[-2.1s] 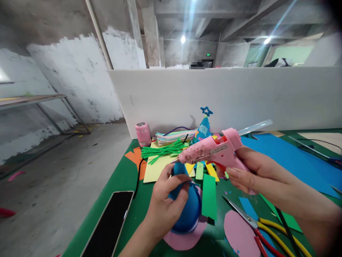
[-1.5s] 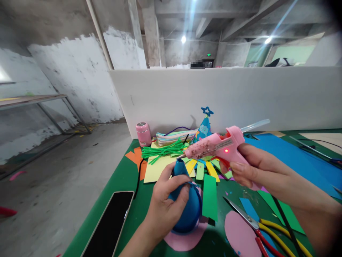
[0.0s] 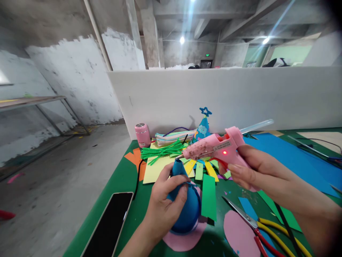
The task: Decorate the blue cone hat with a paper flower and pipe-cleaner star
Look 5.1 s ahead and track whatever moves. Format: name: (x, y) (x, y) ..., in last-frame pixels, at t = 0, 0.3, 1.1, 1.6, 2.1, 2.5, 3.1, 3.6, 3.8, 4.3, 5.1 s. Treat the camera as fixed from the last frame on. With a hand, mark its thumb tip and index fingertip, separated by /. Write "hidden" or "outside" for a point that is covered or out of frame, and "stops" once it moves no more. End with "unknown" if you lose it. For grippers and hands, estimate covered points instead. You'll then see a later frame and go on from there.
pink hot glue gun: (223, 148) (238, 154) (281, 201) (285, 205) stops
small blue paper flower: (189, 183) (189, 183) (187, 188) (171, 154) (177, 152) (178, 161) (178, 163) (180, 161) (180, 161) (181, 162) (179, 160)
left hand: (183, 187)/(192, 183) (184, 187)/(192, 183) (179, 193)/(186, 186) (169, 162)/(175, 149) (170, 163)/(175, 146) (180, 175)/(173, 152) (180, 176)/(177, 156) (176, 159)/(180, 150) (175, 161)/(181, 152) (178, 160)/(184, 153) (180, 165)/(183, 153)
right hand: (229, 165)/(224, 164) (247, 173)/(243, 178) (287, 210)/(291, 212) (214, 170)/(209, 159) (187, 157)/(181, 153) (190, 164)/(183, 161) (191, 170)/(183, 166) (193, 166)/(182, 168) (192, 166)/(182, 167) (190, 170)/(183, 167) (185, 160)/(180, 154)

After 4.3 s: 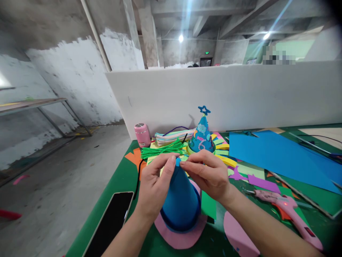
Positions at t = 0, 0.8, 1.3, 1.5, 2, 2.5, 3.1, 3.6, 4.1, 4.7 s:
left hand: (175, 160)/(181, 153) (177, 165)/(180, 153) (167, 156)/(177, 152) (172, 158)/(177, 151) (173, 162)/(176, 152) (172, 162)/(175, 154) (174, 167)/(177, 156) (175, 170)/(177, 155) (175, 171)/(175, 157) (176, 170)/(174, 157)
right hand: (187, 169)/(179, 167) (182, 160)/(176, 154) (180, 163)/(176, 158) (180, 163)/(176, 159) (181, 164)/(177, 159) (181, 164)/(177, 160) (181, 165)/(177, 159) (183, 168)/(178, 158) (188, 165)/(180, 157) (183, 163)/(174, 154)

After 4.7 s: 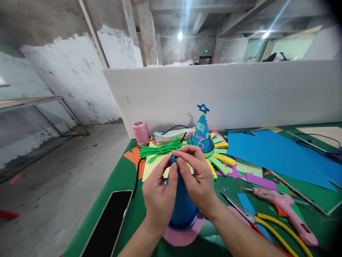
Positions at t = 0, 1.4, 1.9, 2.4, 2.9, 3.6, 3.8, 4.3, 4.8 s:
left hand: (175, 169)/(173, 155) (170, 165)/(173, 150) (176, 162)/(177, 155) (173, 164)/(177, 155) (173, 164)/(175, 156) (174, 168)/(177, 155) (174, 169)/(176, 155) (171, 163)/(173, 150) (177, 162)/(181, 154)
right hand: (182, 162)/(172, 152) (183, 162)/(173, 151) (185, 158)/(179, 154) (181, 160)/(177, 154) (182, 160)/(189, 138) (181, 161)/(190, 135) (183, 161)/(191, 136) (198, 154)/(200, 148) (205, 155)/(200, 173)

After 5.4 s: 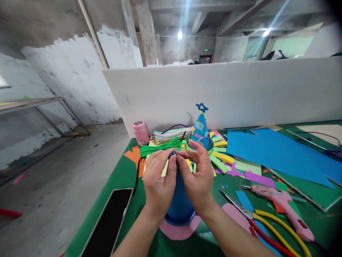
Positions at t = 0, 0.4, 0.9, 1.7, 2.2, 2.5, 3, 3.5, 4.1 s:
blue cone hat with pink brim: (180, 198) (178, 197) (178, 198) (181, 198) (181, 197) (180, 201) (185, 201) (178, 205) (177, 205)
left hand: (175, 160)/(177, 151) (174, 160)/(177, 152) (174, 160)/(177, 153) (175, 175)/(167, 156) (187, 182)/(169, 164) (160, 181)/(155, 164) (189, 174)/(175, 160) (175, 178)/(171, 163) (179, 182)/(180, 165)
right hand: (181, 159)/(190, 142) (180, 159)/(189, 144) (180, 159)/(189, 144) (216, 154)/(214, 161) (223, 160)/(220, 164) (238, 176)/(236, 179) (222, 203)/(221, 205) (215, 212)/(203, 194) (214, 209)/(209, 200)

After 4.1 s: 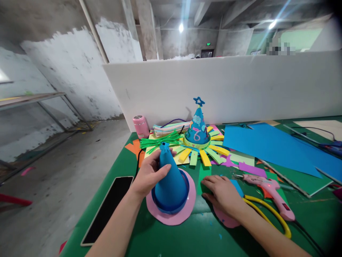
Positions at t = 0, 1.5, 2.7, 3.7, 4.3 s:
blue cone hat with pink brim: (170, 185) (171, 180) stops
left hand: (172, 165)/(174, 152) (215, 233)/(222, 253) (180, 210)/(183, 207) (206, 194)/(207, 209) (204, 196)/(206, 209)
right hand: (205, 194)/(201, 186) (220, 244)/(207, 222) (215, 174)/(208, 178) (198, 213)/(189, 183) (206, 227)/(191, 182)

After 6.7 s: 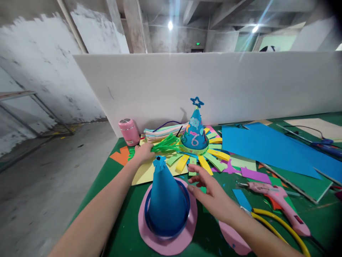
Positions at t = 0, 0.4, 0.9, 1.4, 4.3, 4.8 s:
bunch of green pipe cleaners: (160, 147) (156, 155) stops
bundle of pastel pipe cleaners: (164, 133) (164, 132) (166, 132) (167, 132) (165, 148) (165, 148)
left hand: (154, 150)/(154, 145) (153, 142)/(151, 138) unknown
right hand: (192, 186)/(188, 167) (190, 179)/(186, 166) (198, 181)/(193, 169) (186, 173)/(183, 162) outside unknown

